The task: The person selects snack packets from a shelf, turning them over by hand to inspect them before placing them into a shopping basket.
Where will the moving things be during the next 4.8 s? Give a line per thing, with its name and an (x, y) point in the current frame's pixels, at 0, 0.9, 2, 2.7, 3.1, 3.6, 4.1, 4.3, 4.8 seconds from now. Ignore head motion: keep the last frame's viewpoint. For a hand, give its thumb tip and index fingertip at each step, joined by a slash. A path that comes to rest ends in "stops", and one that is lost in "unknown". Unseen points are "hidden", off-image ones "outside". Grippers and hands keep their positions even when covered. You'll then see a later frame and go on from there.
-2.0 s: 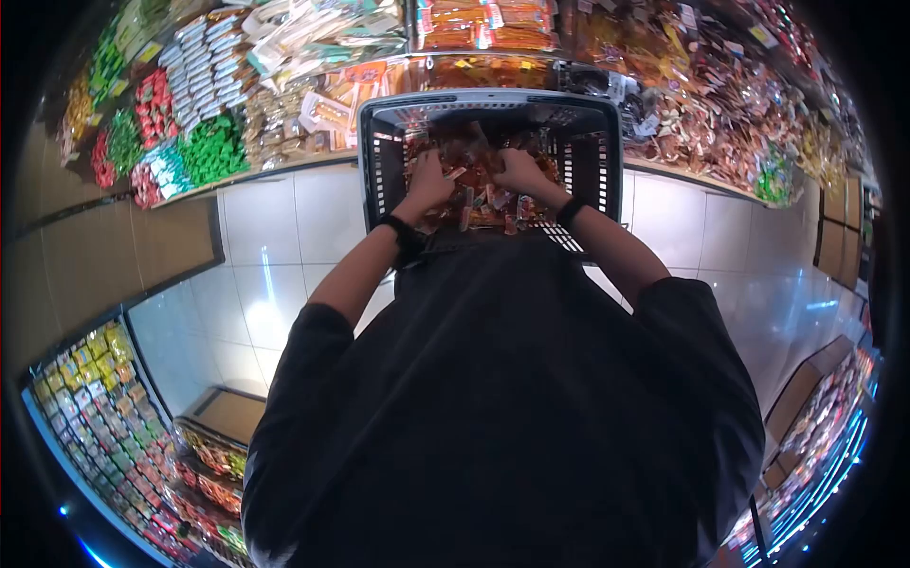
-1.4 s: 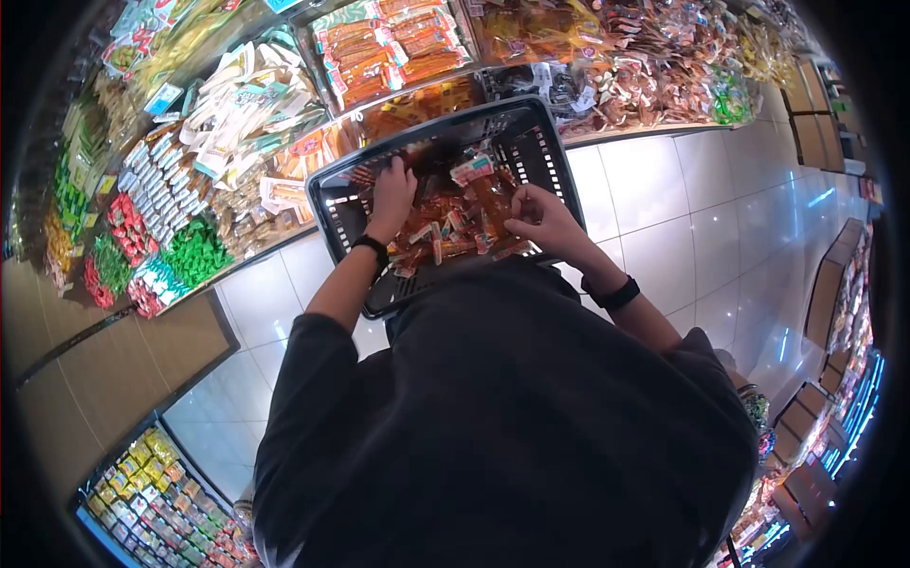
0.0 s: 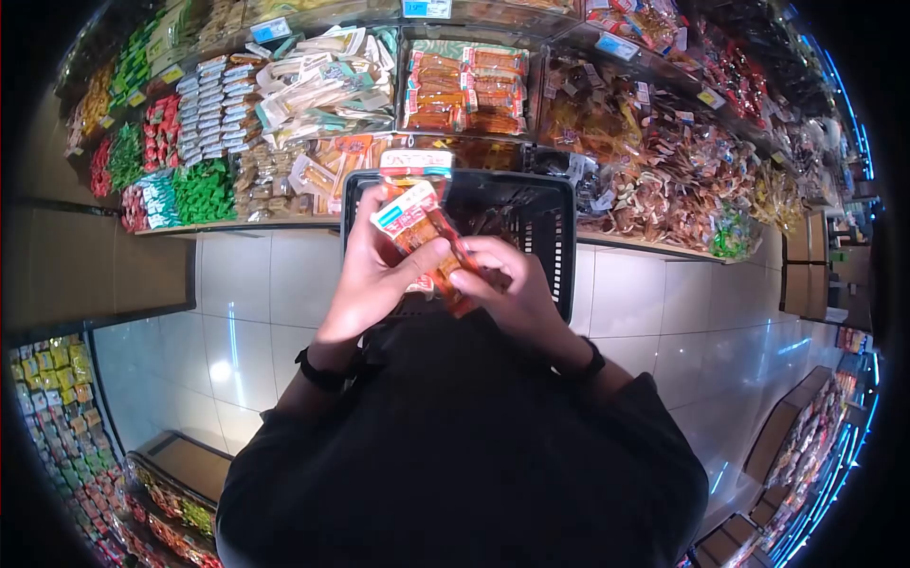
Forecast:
orange snack packet: (428, 247) (500, 107) hidden hidden hidden hidden hidden hidden hidden
orange snack packet: (412, 182) (337, 229) (419, 242) (421, 231) (413, 228) (391, 245) (423, 216) (434, 200) (417, 219)
left hand: (437, 239)/(408, 189) (335, 226)/(336, 211) (416, 254)/(416, 238) (413, 246)/(408, 231) (400, 240)/(406, 228) (389, 247)/(398, 247) (364, 205)/(445, 229) (341, 220)/(388, 218) (357, 249)/(371, 254)
right hand: (459, 276)/(457, 251) (508, 102)/(504, 100) (429, 253)/(427, 235) (421, 243)/(420, 227) (422, 228)/(426, 225) (439, 236)/(418, 224) (450, 202)/(448, 179) (476, 209)/(474, 188) (468, 238)/(457, 222)

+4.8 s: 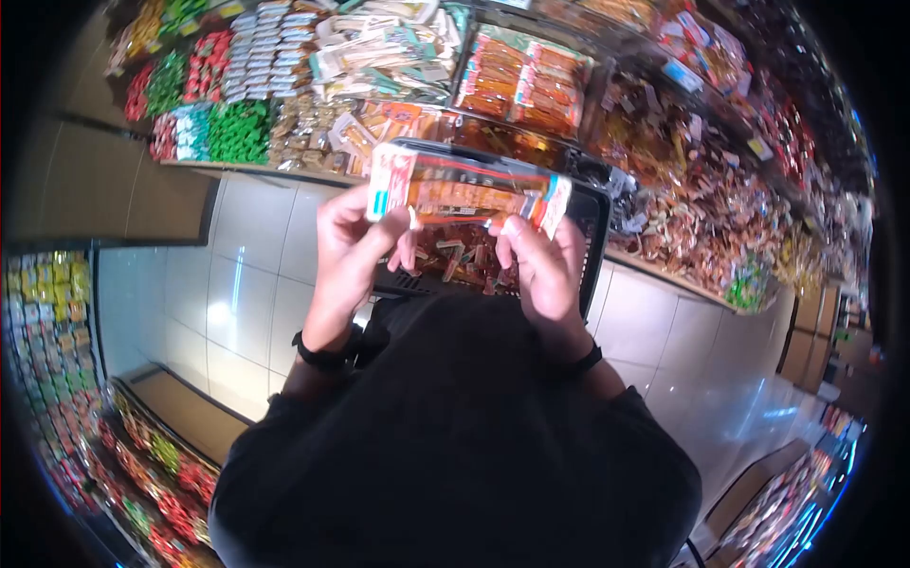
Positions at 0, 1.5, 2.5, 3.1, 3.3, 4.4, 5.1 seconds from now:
orange snack packet: (468, 193) (429, 243) (543, 92) hidden hidden hidden hidden
orange snack packet: hidden hidden hidden hidden hidden (376, 203) (354, 229)
left hand: (400, 209)/(414, 218) (397, 181)/(448, 170) (370, 187)/(388, 180) (382, 200)/(392, 203) (428, 239)/(426, 228) (354, 177)/(356, 178) (336, 211)/(333, 184)
right hand: (514, 224)/(505, 206) (475, 283)/(479, 284) (513, 64)/(520, 63) (493, 91)/(500, 83) (481, 234)/(478, 225) (489, 228)/(497, 211) (436, 194)/(435, 196)

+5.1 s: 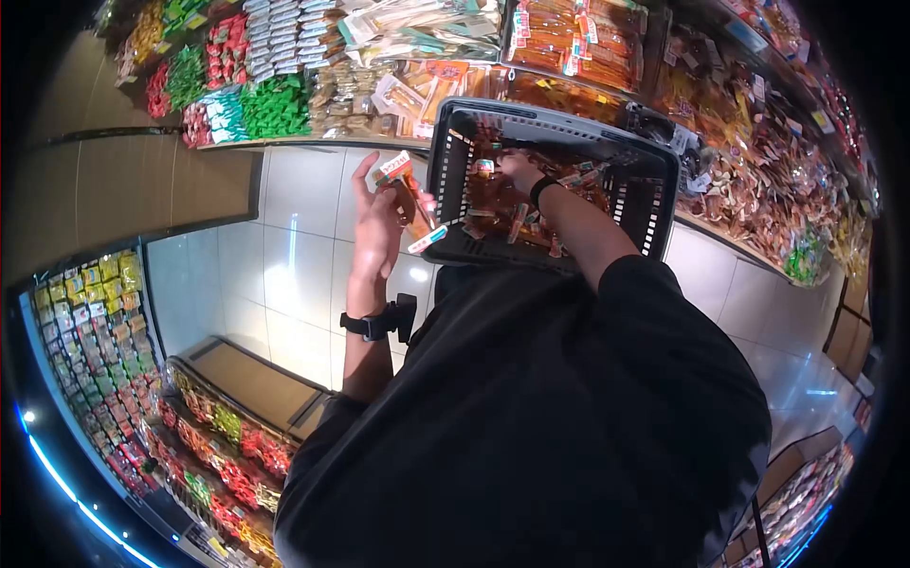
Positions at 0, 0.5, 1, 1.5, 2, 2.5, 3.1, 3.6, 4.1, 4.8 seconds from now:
orange snack packet: (412, 203) (399, 215) (458, 183) (500, 228) (507, 248) (480, 192) (470, 175) (473, 178) (479, 179) (482, 178)
orange snack packet: (486, 182) (494, 163) (539, 158) (563, 207) (576, 252) (629, 28) (610, 16) (610, 15) (611, 13) hidden
left hand: (390, 186)/(384, 157) (394, 204)/(413, 191) (472, 181)/(477, 182) (522, 262)/(531, 242) (522, 305)/(536, 279) (496, 198)/(509, 188) (484, 177)/(499, 171) (488, 183)/(502, 174) (495, 184)/(511, 175) (498, 180)/(512, 175)
right hand: (494, 152)/(493, 154) (490, 153)/(492, 157) (572, 162)/(557, 160) (607, 209)/(599, 193) (612, 258)/(614, 224) (627, 44)/(627, 45) (624, 35)/(627, 37) (621, 34)/(624, 38) (613, 31)/(615, 23) (564, 26)/(552, 16)

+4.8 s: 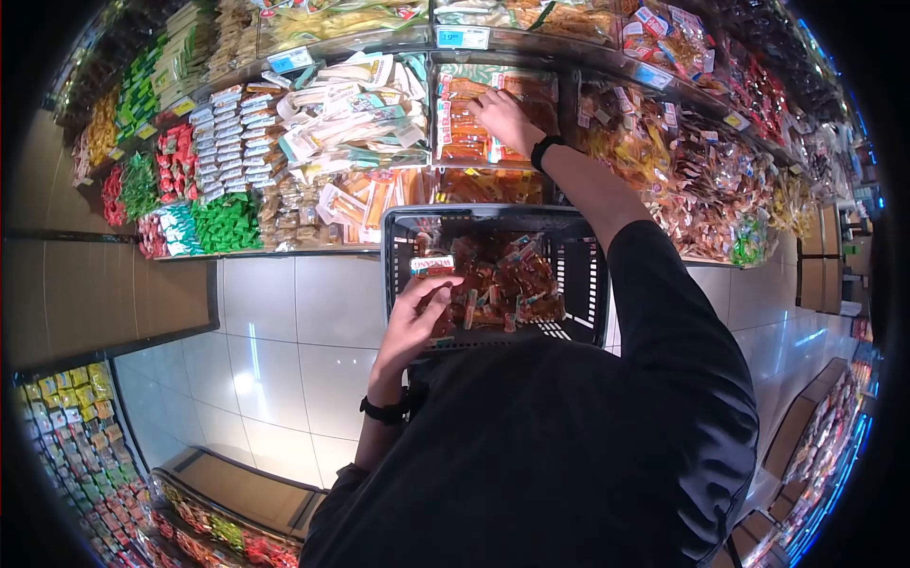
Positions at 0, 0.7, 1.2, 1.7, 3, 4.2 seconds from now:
orange snack packet: (435, 291) (438, 292) (476, 309) (495, 329) (518, 392) (466, 279)
left hand: (449, 291)/(460, 282) (443, 296)/(423, 248) (475, 316)/(399, 236) (457, 330)/(410, 266) (524, 413)/(556, 385) (479, 275)/(479, 232)
right hand: (484, 115)/(472, 107) (480, 193)/(476, 179) (497, 354)/(492, 331) (563, 313)/(550, 304) (580, 361)/(567, 314) (482, 299)/(481, 285)

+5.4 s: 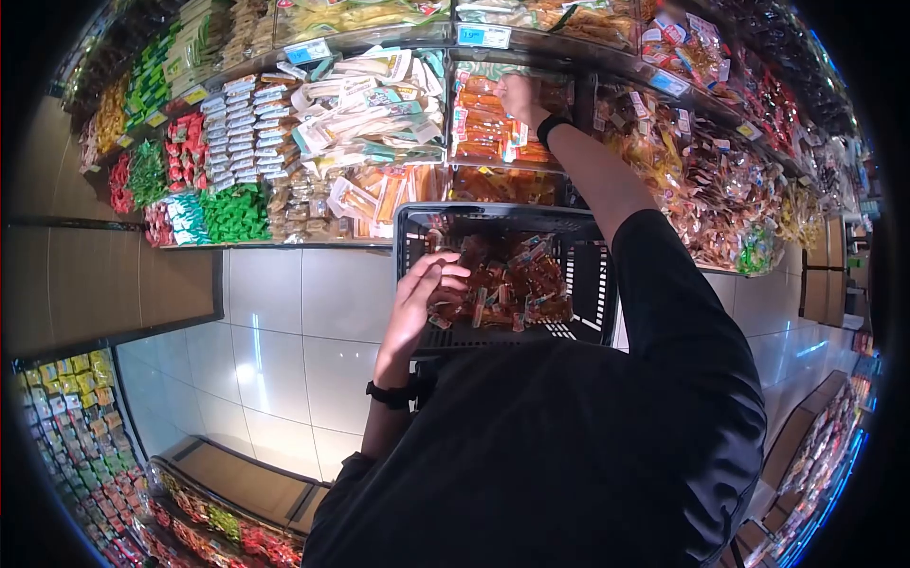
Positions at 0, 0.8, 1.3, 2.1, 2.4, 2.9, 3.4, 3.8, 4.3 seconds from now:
orange snack packet: hidden hidden hidden hidden (453, 286) (445, 292) (471, 291) (486, 321) (443, 317)
orange snack packet: hidden hidden hidden hidden hidden hidden (529, 291) (541, 319) (529, 314)
left hand: (436, 266)/(456, 260) (440, 270)/(458, 263) (419, 297)/(420, 289) (486, 299)/(491, 276) (462, 296)/(459, 288) (457, 299)/(460, 294) (507, 308)/(503, 293) (525, 335)/(522, 325) (487, 317)/(478, 311)
right hand: (495, 89)/(498, 91) (491, 136)/(489, 132) (499, 271)/(497, 257) (504, 298)/(502, 285) (516, 256)/(518, 255) (521, 256)/(518, 241) (556, 276)/(551, 279) (563, 298)/(561, 295) (563, 315)/(569, 291)

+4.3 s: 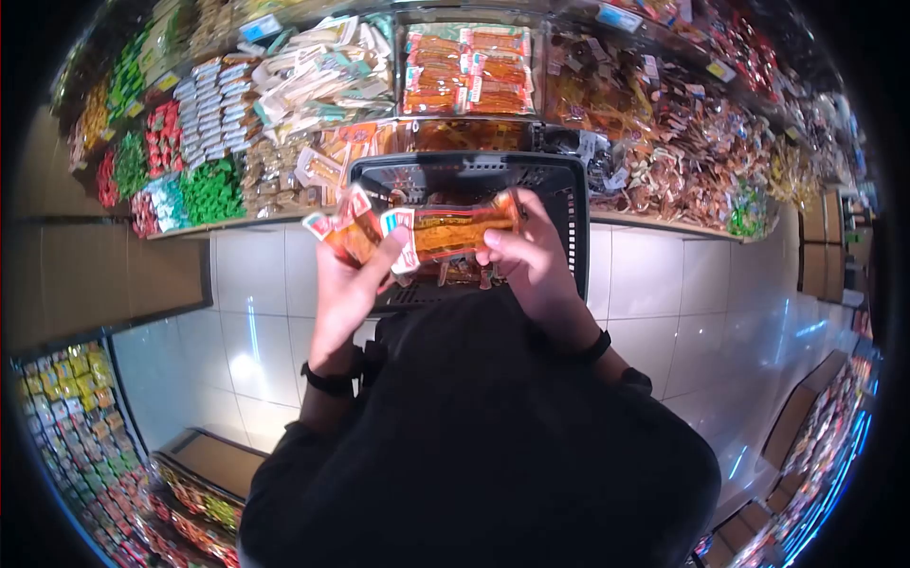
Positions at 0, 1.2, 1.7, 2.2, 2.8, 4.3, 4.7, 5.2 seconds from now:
orange snack packet: (355, 239) (354, 218) (362, 231) (362, 234) (356, 201) (394, 220) (393, 237) (359, 301)
orange snack packet: (451, 233) (418, 230) (426, 252) (431, 245) (421, 210) hidden hidden hidden
left hand: (403, 237)/(395, 233) (405, 206)/(410, 203) (389, 206)/(407, 193) (368, 202)/(405, 182) (412, 198)/(384, 183) (364, 181)/(392, 181) (352, 195)/(383, 194) (325, 225)/(352, 282)
right hand: (490, 232)/(498, 208) (472, 279)/(464, 275) (443, 316)/(438, 323) (444, 314)/(458, 315) (434, 236)/(430, 204) (408, 284)/(403, 271) (413, 311)/(413, 297) (403, 344)/(393, 358)

